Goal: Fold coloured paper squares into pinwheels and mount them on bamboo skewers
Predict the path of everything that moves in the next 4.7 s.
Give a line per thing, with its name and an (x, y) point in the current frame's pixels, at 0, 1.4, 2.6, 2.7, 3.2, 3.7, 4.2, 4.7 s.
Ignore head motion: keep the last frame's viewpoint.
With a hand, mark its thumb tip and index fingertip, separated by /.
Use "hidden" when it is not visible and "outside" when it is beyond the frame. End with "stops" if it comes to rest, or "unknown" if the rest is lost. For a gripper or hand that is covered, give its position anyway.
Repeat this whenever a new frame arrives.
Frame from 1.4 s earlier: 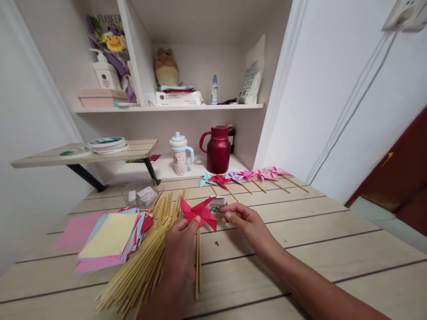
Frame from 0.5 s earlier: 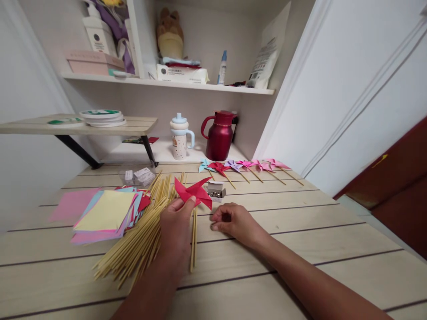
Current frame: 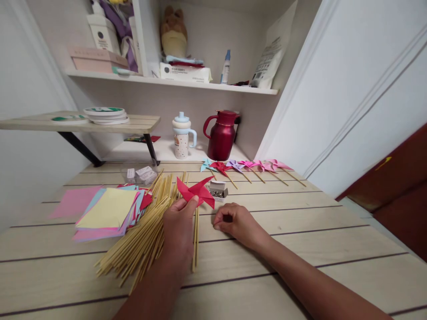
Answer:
red paper pinwheel: (195, 193) (214, 200) (218, 201) (218, 200) (217, 199) (218, 199) (190, 189) (192, 191)
small metal thumbtack: hidden (222, 207) (224, 206) (224, 205) (222, 204) (223, 204) (216, 220) (214, 227)
left hand: (200, 198)/(200, 201) (217, 206)/(216, 202) (221, 206)/(222, 204) (221, 206)/(222, 204) (221, 205)/(221, 203) (221, 206)/(220, 203) (195, 194)/(192, 202) (198, 195)/(196, 201)
right hand: (217, 225)/(216, 228) (223, 206)/(225, 207) (224, 204)/(227, 208) (225, 204)/(227, 207) (222, 206)/(225, 206) (224, 204)/(225, 208) (219, 218)/(217, 221) (223, 227)/(217, 230)

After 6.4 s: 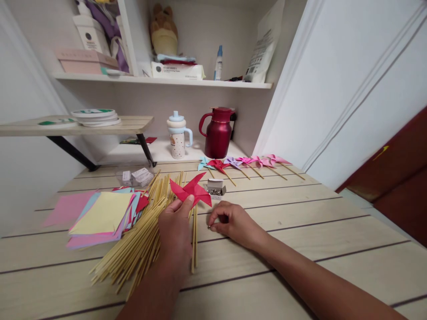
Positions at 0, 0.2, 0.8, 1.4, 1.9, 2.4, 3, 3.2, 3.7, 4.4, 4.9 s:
red paper pinwheel: (190, 192) (189, 192) (194, 192) (209, 196) (211, 198) (213, 199) (215, 198) (216, 198) (219, 198) stops
small metal thumbtack: (209, 227) (209, 228) (221, 203) (219, 203) (217, 204) (217, 204) (217, 204) (218, 204) hidden hidden hidden
left hand: (196, 196)/(195, 197) (194, 196)/(195, 199) (196, 195)/(196, 195) (208, 200)/(209, 201) (210, 201)/(211, 201) (212, 203)/(215, 203) (213, 203)/(213, 201) (212, 203)/(212, 200) (212, 204)/(212, 199) (213, 206)/(216, 203) (215, 206)/(214, 204)
right hand: (213, 228)/(209, 227) (213, 229)/(208, 228) (221, 203)/(223, 204) (218, 205)/(221, 206) (219, 203)/(221, 205) (218, 203)/(222, 206) (219, 203)/(229, 202) (219, 202)/(234, 198) (217, 204)/(220, 199) (221, 202)/(223, 199) (222, 202)/(223, 190)

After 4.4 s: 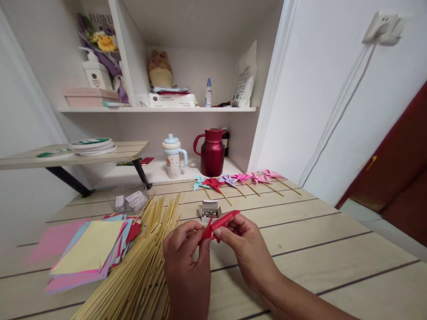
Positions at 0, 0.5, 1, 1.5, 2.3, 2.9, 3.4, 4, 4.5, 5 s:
red paper pinwheel: (213, 228) (212, 227) (227, 247) (228, 252) (235, 208) (230, 220) (231, 221) (233, 218) (232, 217) (234, 214)
left hand: (206, 233)/(209, 230) (208, 233)/(206, 231) (202, 251)/(218, 247) (205, 249)/(221, 246) (116, 208)/(128, 203) (111, 287)/(121, 283) (145, 282)/(148, 292) (148, 283)/(148, 295) (154, 277)/(157, 282) (165, 269)/(161, 283)
right hand: (213, 229)/(216, 225) (214, 228)/(216, 215) (227, 235)/(225, 232) (231, 243)/(226, 247) (238, 209)/(242, 207) (232, 219)/(236, 216) (233, 220)/(238, 216) (234, 217)/(239, 215) (235, 215)/(240, 212) (236, 212)/(240, 210)

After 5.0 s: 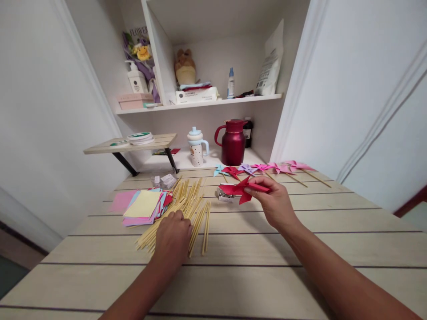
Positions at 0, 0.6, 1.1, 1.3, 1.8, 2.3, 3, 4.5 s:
red paper pinwheel: (243, 189) (246, 187) (243, 190) (243, 189) (243, 188) (243, 189) (242, 189) (254, 182)
bamboo skewer: hidden hidden hidden hidden hidden hidden (188, 194) (224, 205)
left hand: (190, 224)/(188, 233) (195, 218)/(192, 222) (179, 224)/(180, 230) (185, 224)/(187, 226) (192, 225)/(193, 226) (187, 214)/(190, 216) (187, 184)/(185, 183) (231, 204)/(234, 210)
right hand: (245, 189)/(248, 187) (248, 186)/(251, 184) (244, 189)/(248, 187) (244, 189)/(247, 186) (245, 188)/(248, 186) (245, 188)/(247, 187) (244, 187)/(246, 185) (255, 180)/(258, 178)

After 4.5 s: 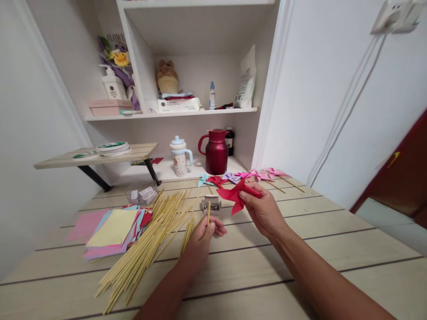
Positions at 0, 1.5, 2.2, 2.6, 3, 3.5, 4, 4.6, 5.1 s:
red paper pinwheel: (238, 195) (227, 223) (227, 231) (228, 233) (229, 233) stops
bamboo skewer: (209, 222) (212, 215) (217, 222) (217, 223) stops
left hand: (216, 221)/(220, 226) (212, 218)/(218, 228) (218, 229)/(225, 228) (218, 230)/(230, 229) (216, 233)/(226, 226) (215, 234)/(225, 227) (215, 234)/(227, 227) (215, 237)/(224, 227) (211, 239)/(217, 224)
right hand: (239, 193)/(242, 191) (232, 216)/(231, 217) (234, 224)/(230, 224) (234, 223)/(231, 224) (233, 224)/(232, 223) (235, 222)/(232, 224) (235, 223)/(232, 224) (234, 224)/(231, 225) (238, 227)/(232, 224)

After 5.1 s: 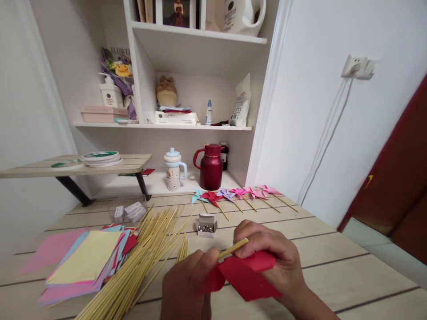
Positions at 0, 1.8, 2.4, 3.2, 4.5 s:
red paper pinwheel: (238, 271) (249, 283) (244, 264) (244, 266) (212, 217)
bamboo skewer: (220, 256) (229, 269) (208, 250) (208, 255) (205, 245)
left hand: (211, 276)/(218, 254) (210, 278)/(219, 258) (200, 254)/(206, 238) (190, 255)/(202, 245) (216, 243)/(217, 259)
right hand: (246, 263)/(239, 258) (260, 273)/(254, 265) (259, 260)/(254, 249) (254, 264)/(253, 253) (258, 203)/(246, 193)

